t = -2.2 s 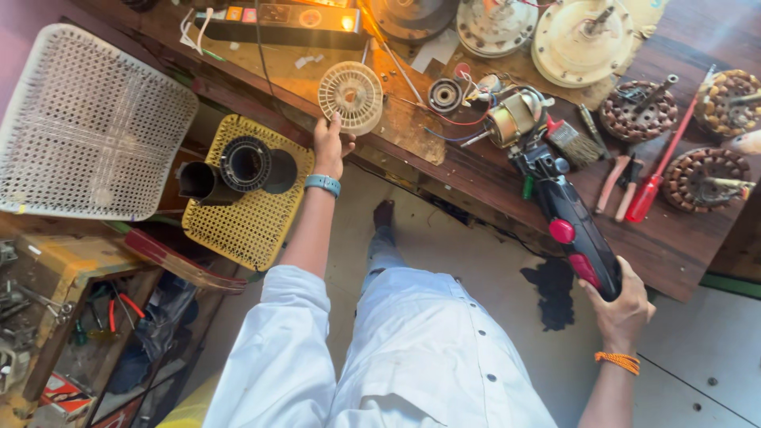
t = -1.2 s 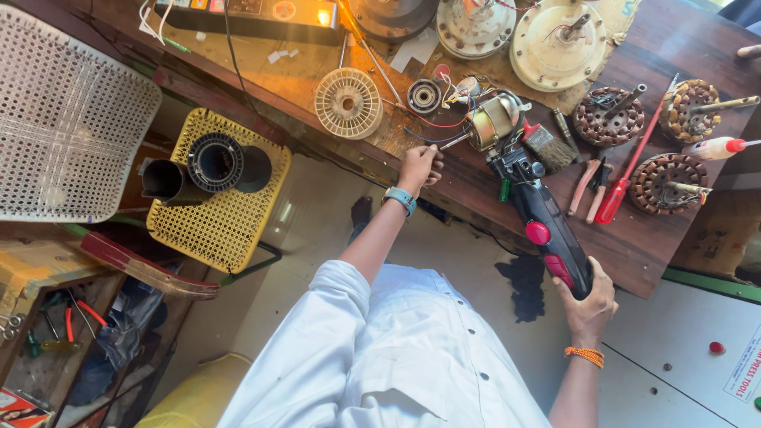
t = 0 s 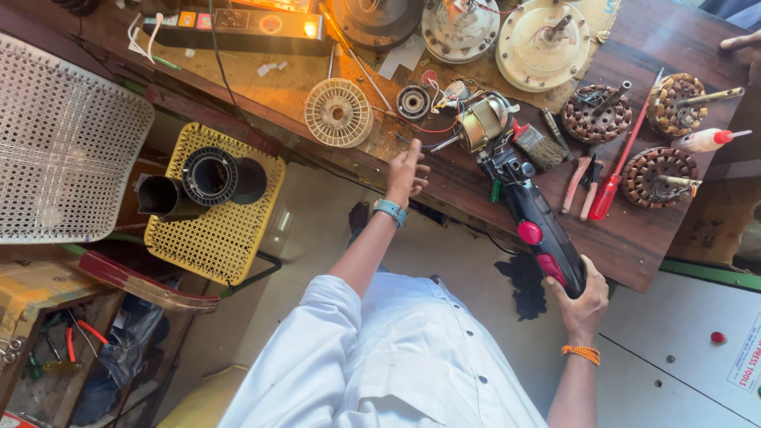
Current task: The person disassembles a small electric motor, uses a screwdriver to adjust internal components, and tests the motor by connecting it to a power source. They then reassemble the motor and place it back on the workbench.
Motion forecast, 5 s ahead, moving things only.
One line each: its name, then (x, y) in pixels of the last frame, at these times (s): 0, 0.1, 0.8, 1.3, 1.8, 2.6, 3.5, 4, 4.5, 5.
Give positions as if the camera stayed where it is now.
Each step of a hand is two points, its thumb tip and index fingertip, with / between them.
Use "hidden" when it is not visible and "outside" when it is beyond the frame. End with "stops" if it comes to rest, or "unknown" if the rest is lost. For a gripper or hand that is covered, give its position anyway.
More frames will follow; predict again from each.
left hand: (416, 138)/(426, 156) (403, 129)/(420, 155) (432, 132)/(425, 149) (442, 149)/(436, 148) (431, 138)/(448, 156) (437, 138)/(446, 154) (441, 144)/(443, 155) (441, 143)/(442, 148) (442, 136)/(446, 151) (414, 197)/(411, 206)

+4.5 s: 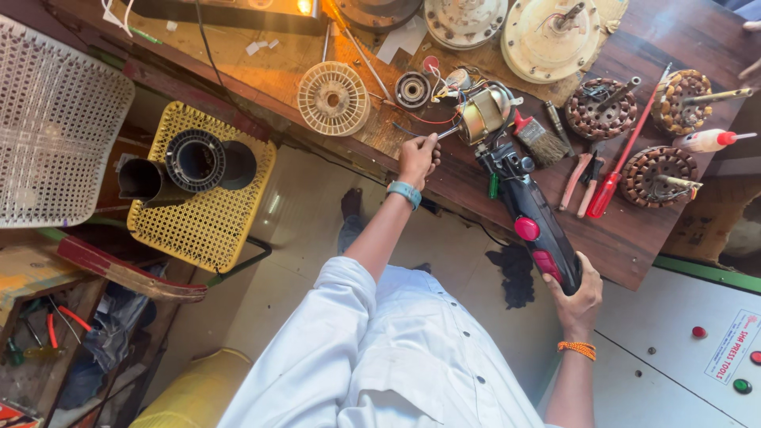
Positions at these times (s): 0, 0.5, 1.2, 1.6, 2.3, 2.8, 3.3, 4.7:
fan motor on black stand with pink knobs: (518, 188) (519, 187) (518, 182) (517, 183) (486, 146) stops
black power cord with plug: (213, 64) (213, 64) (213, 64) (213, 64) (213, 64) (236, 21) outside outside
left hand: (440, 125)/(444, 141) (409, 188)/(405, 197) (364, 201)/(366, 210) (293, 161)/(302, 172) outside outside outside outside
right hand: (542, 274)/(580, 254) (544, 274)/(579, 254) (544, 268)/(578, 251) (542, 268)/(577, 252) (396, 161)/(399, 148) outside outside outside

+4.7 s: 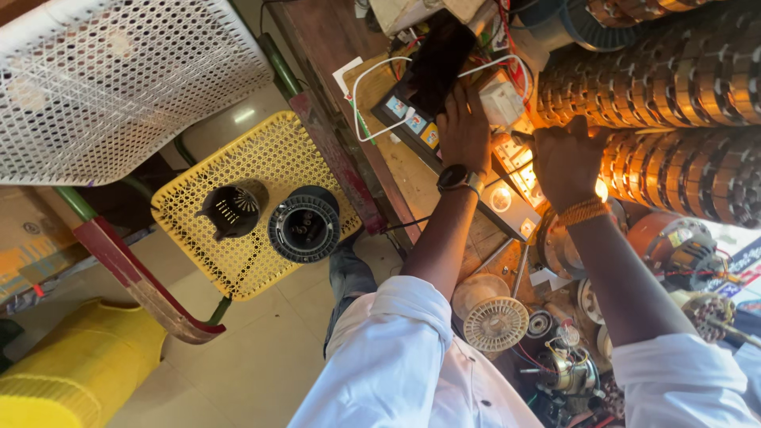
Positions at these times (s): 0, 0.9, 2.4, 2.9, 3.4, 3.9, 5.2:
black power cord with plug: (497, 180) (511, 203) hidden (489, 225) (489, 225) (489, 225) (460, 234)
right hand: (529, 141)/(542, 140) (575, 163)/(568, 166) unknown

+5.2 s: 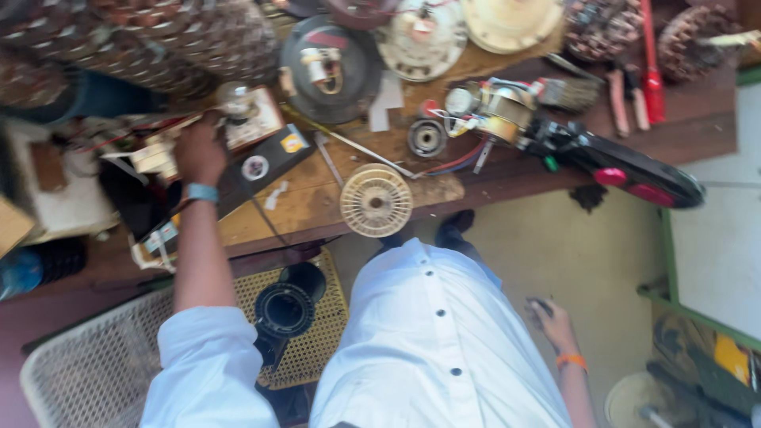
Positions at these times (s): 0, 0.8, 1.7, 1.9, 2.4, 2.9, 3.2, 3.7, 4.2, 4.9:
black power cord with plug: (264, 216) (256, 208) (252, 199) (257, 210) (259, 209) (263, 190) (261, 216) (324, 303) (350, 278) (384, 245)
left hand: (220, 131)/(219, 109) (223, 132)/(222, 103) (242, 121)/(223, 86) (239, 121)/(215, 103) (241, 122)/(226, 94) (240, 122)/(229, 100) (227, 136)/(205, 114) (286, 289)/(274, 277) (387, 267)/(380, 255) (454, 165)/(449, 168)
right hand: (527, 294)/(521, 291) (526, 307)/(526, 301) (529, 325)/(523, 320) (528, 318)/(522, 314) (529, 255)/(523, 249) (273, 186)/(282, 143) (290, 177)/(287, 145) (437, 227)/(431, 220) (576, 221)/(570, 219) (663, 245)/(654, 244)

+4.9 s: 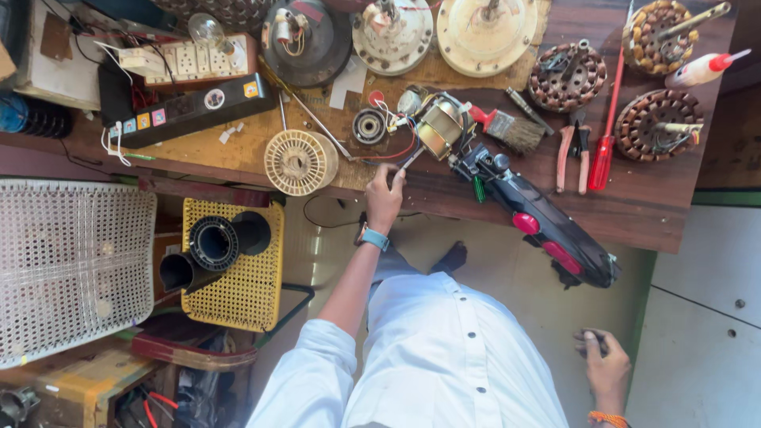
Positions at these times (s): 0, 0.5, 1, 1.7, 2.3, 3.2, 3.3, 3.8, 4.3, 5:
left hand: (402, 170)/(398, 172) (407, 169)/(399, 169) (395, 159)/(413, 177) (405, 164)/(407, 173) (393, 157)/(406, 177) (402, 178)/(398, 167) (404, 163)/(417, 130) (416, 146)/(475, 115) (414, 151)/(470, 117) (408, 146)/(470, 114)
right hand: (590, 331)/(584, 329) (560, 347)/(554, 349) (566, 334)/(556, 335) (552, 343)/(544, 345) (552, 339)/(544, 341) (533, 327)/(526, 327) (531, 298)/(524, 296) (398, 152)/(393, 160) (401, 168)/(388, 172) (403, 166)/(390, 164)

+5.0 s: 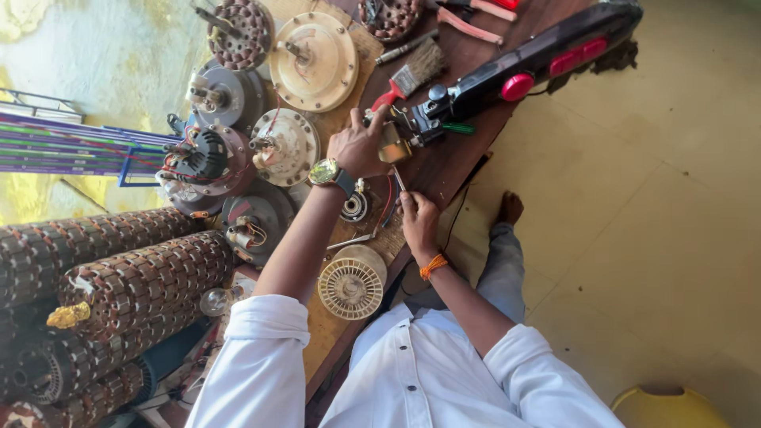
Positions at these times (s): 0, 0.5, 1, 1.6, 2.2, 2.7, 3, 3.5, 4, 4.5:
fan motor on black stand with pink knobs: (476, 95) (474, 95) (470, 92) (470, 91) (474, 87) (479, 74) (478, 74) (473, 76) (477, 79) (469, 92)
pliers with pink handles: (472, 17) (472, 17) (472, 17) (476, 11) outside (470, 30) (444, 77) (457, 19) outside (507, 5)
left hand: (388, 173)/(384, 102) (388, 175)/(386, 101) (389, 168)/(390, 93) (353, 158)/(342, 123) (415, 171)/(404, 174) (426, 167)/(421, 173) (425, 163)/(425, 171) (421, 162)/(423, 170) (408, 186)/(436, 171) (403, 183)/(410, 182)
right hand: (404, 186)/(397, 197) (408, 180)/(398, 194) (420, 187)/(403, 203) (456, 1)/outside outside (524, 38)/(477, 24) (480, 58)/(434, 59) (487, 23)/(446, 5) outside (526, 10)/outside

